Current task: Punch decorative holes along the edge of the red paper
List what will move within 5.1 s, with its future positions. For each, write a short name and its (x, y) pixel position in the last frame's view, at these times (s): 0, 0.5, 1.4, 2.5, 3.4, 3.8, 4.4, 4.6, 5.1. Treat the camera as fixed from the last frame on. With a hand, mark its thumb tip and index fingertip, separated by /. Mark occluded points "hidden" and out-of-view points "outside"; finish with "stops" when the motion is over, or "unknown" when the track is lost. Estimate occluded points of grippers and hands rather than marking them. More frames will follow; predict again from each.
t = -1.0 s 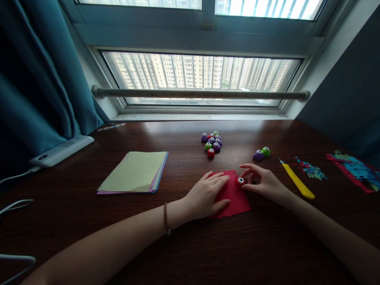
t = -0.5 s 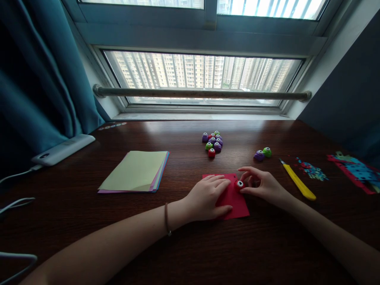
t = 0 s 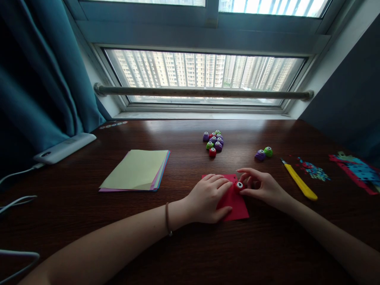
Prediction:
red paper sheet: (229, 198) (230, 198) (230, 200) (231, 202) (233, 205) (234, 204) (232, 206) (232, 205) (231, 200)
left hand: (232, 211)/(236, 187) (232, 211)/(236, 185) (239, 217)/(243, 182) (244, 222)/(242, 178) (244, 222)/(242, 181) (245, 224)/(242, 181) (245, 232)/(246, 184) (244, 231)/(244, 182) (239, 221)/(237, 177)
right hand: (241, 193)/(238, 173) (240, 193)/(237, 174) (249, 175)/(244, 162) (234, 171)/(233, 157) (235, 169)/(234, 160) (234, 169)/(233, 161) (238, 165)/(235, 162) (243, 176)/(238, 170) (242, 189)/(238, 181)

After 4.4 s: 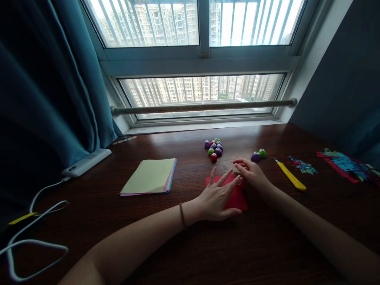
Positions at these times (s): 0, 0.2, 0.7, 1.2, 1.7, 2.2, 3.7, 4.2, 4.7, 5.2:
red craft punch: (240, 181) (240, 181) (239, 181) (254, 163) (261, 159) stops
tiny red paper cutout: hidden hidden hidden hidden hidden (238, 182) (293, 150) hidden hidden hidden
left hand: (244, 216)/(242, 178) (244, 216)/(241, 176) (240, 210)/(235, 174) (238, 210)/(235, 178) (238, 209)/(237, 183) (236, 208)/(236, 184) unknown
right hand: (236, 165)/(233, 164) (240, 173)/(237, 170) (240, 184)/(237, 179) (252, 163)/(254, 160) (261, 161)/(264, 157) (239, 182)/(239, 182) (293, 150)/(298, 149) (295, 150)/(301, 149) (293, 151)/(297, 148) (279, 147)/(281, 149)

